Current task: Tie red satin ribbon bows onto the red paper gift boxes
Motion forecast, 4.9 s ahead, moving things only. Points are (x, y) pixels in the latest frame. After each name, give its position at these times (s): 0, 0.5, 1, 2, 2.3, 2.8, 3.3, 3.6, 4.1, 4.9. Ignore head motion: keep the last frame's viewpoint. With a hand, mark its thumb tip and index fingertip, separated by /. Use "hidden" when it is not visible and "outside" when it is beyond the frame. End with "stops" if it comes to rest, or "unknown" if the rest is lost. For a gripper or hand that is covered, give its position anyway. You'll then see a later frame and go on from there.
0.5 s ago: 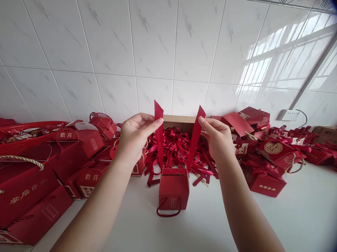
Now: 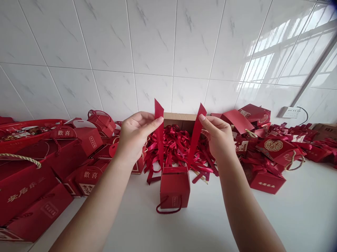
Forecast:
red satin ribbon: (160, 142) (161, 142) (164, 145) (176, 145) (175, 147) (171, 148) (177, 157) (177, 169) (176, 172) (175, 175)
left hand: (164, 120)/(157, 120) (165, 119)/(158, 119) (174, 129)/(168, 126) (180, 147)/(176, 145) (174, 150)/(176, 147) (168, 141)/(171, 139) (149, 155)/(149, 153) (136, 171)/(136, 175) (139, 183)/(135, 192) (138, 192)/(131, 202)
right hand: (201, 117)/(199, 122) (203, 117)/(201, 124) (190, 124)/(190, 128) (179, 142)/(180, 153) (178, 146)/(176, 155) (181, 149)/(171, 149) (206, 154)/(213, 168) (214, 172)/(217, 183) (212, 181)/(217, 191) (216, 195)/(223, 199)

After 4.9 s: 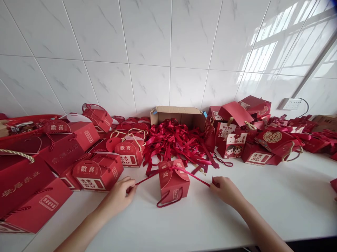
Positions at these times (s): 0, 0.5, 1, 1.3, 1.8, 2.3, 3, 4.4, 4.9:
red satin ribbon: (173, 168) (173, 170) (175, 170) (176, 170) (175, 172) (175, 172) (174, 175) (180, 167) (176, 167)
left hand: (136, 185)/(130, 195) (128, 185)/(119, 192) (131, 186)/(130, 182) (160, 173)/(159, 167) (170, 174)/(163, 171) (166, 166)/(154, 178) (166, 172)/(150, 179) (180, 159)/(177, 159) (177, 159)/(176, 158)
right hand: (214, 186)/(220, 190) (222, 183)/(228, 188) (222, 175)/(224, 177) (195, 167)/(194, 165) (182, 171)/(191, 176) (185, 169)/(197, 175) (188, 172)/(199, 175) (181, 170)/(181, 169) (175, 175)/(176, 170)

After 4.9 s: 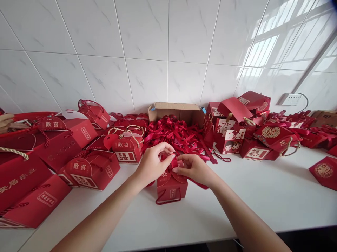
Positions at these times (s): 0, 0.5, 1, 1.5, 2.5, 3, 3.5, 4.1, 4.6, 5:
red satin ribbon: (173, 162) (175, 162) (174, 165) (173, 165) (183, 156) (176, 159) (172, 163) (170, 164) stops
left hand: (174, 155)/(174, 154) (174, 154)/(174, 153) (165, 164)/(162, 169) (164, 163)/(156, 172) (196, 144)/(192, 151) (192, 141)/(192, 149) (171, 162)/(168, 166) (170, 167)/(166, 169) (167, 168)/(166, 169) (166, 163)/(165, 160)
right hand: (173, 171)/(173, 166) (172, 164)/(171, 165) (173, 166)/(173, 169) (173, 166)/(173, 170) (175, 169)/(181, 173) (171, 163)/(178, 175) (173, 160)/(174, 169) (173, 163)/(171, 163) (173, 168)/(170, 169) (169, 166)/(168, 173)

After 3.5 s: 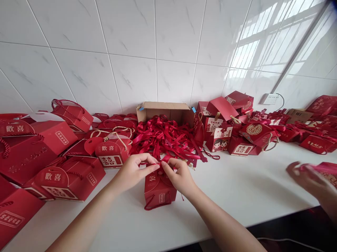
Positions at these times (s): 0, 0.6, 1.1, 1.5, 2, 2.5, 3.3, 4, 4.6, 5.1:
small red gift box with cord handle: (160, 187) (159, 188) (159, 188) (158, 189) (155, 192) (153, 198) (153, 196) stops
red satin ribbon: (161, 166) (159, 167) (159, 169) (159, 167) (160, 170) (159, 179) (157, 184) (160, 181) stops
left hand: (160, 165)/(156, 169) (159, 170)/(155, 172) (156, 171)/(155, 172) (155, 167)/(154, 163) (157, 172)/(157, 172) (155, 176)/(156, 176) (148, 176)/(153, 178) (152, 176)/(149, 182) (153, 180)/(146, 183) (153, 178)/(147, 185)
right hand: (162, 163)/(163, 172) (162, 166)/(160, 166) (162, 170)/(160, 172) (158, 169)/(157, 177) (162, 169)/(160, 176) (165, 183)/(162, 173) (165, 174)/(149, 185) (165, 175)/(153, 190) stops

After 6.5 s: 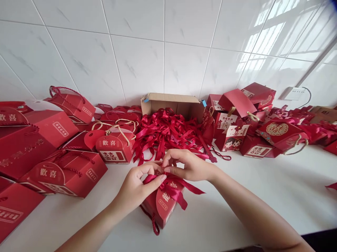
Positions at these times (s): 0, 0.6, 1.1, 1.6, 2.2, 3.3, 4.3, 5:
left hand: (166, 175)/(147, 185) (166, 174)/(149, 184) (167, 174)/(153, 186) (166, 176)/(148, 186) (165, 176)/(144, 186) (167, 179)/(147, 187) (166, 176)/(149, 187) (167, 187)/(146, 190)
right hand: (168, 172)/(165, 170) (168, 176)/(170, 175) (169, 170)/(175, 173) (170, 172)/(175, 176) (171, 172)/(178, 176) (194, 195)/(203, 202) (149, 248)/outside (174, 182)/(174, 186)

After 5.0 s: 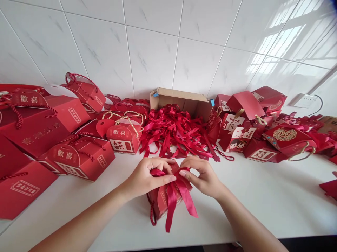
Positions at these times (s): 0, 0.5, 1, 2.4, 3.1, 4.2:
small red gift box with cord handle: (167, 192) (168, 193) (168, 193) (165, 196) (166, 191) (206, 172)
red satin ribbon: (175, 178) (176, 177) (175, 179) (170, 182) (171, 178) (218, 159)
left hand: (174, 177)/(154, 177) (174, 178)/(153, 178) (172, 180)/(165, 181) (167, 174)/(155, 178) (164, 164)/(153, 179) (157, 149)/(158, 156)
right hand: (180, 173)/(180, 177) (184, 166)/(183, 175) (185, 168)/(183, 172) (177, 180)/(181, 188) (174, 172)/(174, 178) (219, 157)/(218, 163)

